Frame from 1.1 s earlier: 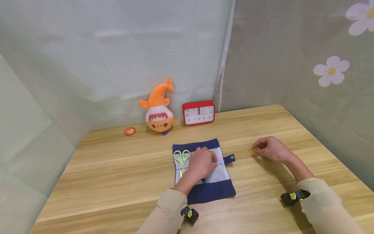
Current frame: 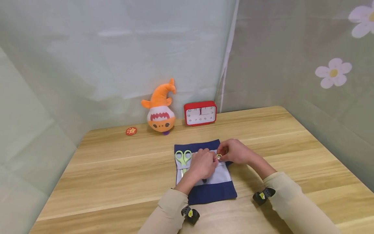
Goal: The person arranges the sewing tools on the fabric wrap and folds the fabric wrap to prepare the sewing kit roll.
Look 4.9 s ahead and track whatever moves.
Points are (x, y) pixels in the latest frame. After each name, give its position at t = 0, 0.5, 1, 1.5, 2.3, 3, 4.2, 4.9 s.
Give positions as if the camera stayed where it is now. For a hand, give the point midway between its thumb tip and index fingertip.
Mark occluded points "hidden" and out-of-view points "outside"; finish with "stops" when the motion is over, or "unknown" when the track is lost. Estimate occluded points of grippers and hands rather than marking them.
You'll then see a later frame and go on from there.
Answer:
small gold thimble ring: (219, 157) (219, 158) (219, 159) (220, 159) (220, 162) stops
left hand: (211, 165) (210, 163) (210, 163) (209, 162) (210, 166) (210, 166) (181, 146) (171, 148)
right hand: (214, 157) (214, 158) (214, 157) (214, 162) (215, 165) (215, 166) (221, 180) (221, 197)

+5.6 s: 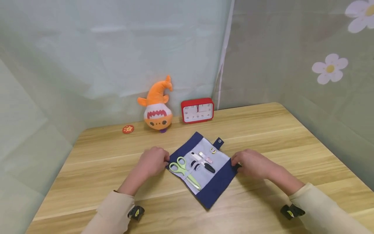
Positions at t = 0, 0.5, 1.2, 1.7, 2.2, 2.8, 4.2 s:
small gold thimble ring: (213, 151) (204, 147) (200, 146) stops
navy fabric sewing kit wrap with tools: (202, 168) (206, 167) (208, 167) (208, 166) (208, 166) (208, 165) (204, 158)
left hand: (161, 163) (164, 186) (174, 194) (177, 195) (177, 194) (174, 189) (171, 166)
right hand: (229, 169) (222, 152) (217, 147) (218, 147) (220, 151) (231, 181) (225, 154)

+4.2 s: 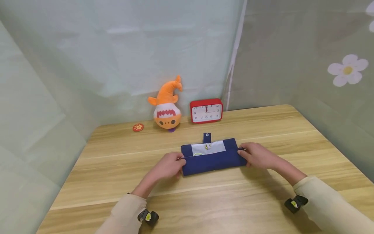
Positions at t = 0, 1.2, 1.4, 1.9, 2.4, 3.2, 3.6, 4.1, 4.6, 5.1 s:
navy fabric sewing kit wrap with tools: (212, 158) (211, 157) (211, 157) (211, 157) (211, 157) (211, 155) (211, 153) (211, 150) (210, 148) (209, 147)
left hand: (178, 165) (181, 163) (181, 164) (181, 164) (180, 171) (180, 167) (178, 161) (177, 152) stops
right hand: (232, 155) (229, 157) (229, 157) (230, 159) (233, 160) (234, 156) (232, 152) (230, 143) (226, 143) (227, 143)

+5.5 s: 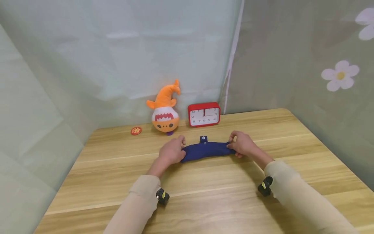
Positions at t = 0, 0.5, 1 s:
left hand: (177, 149) (187, 150) (194, 145)

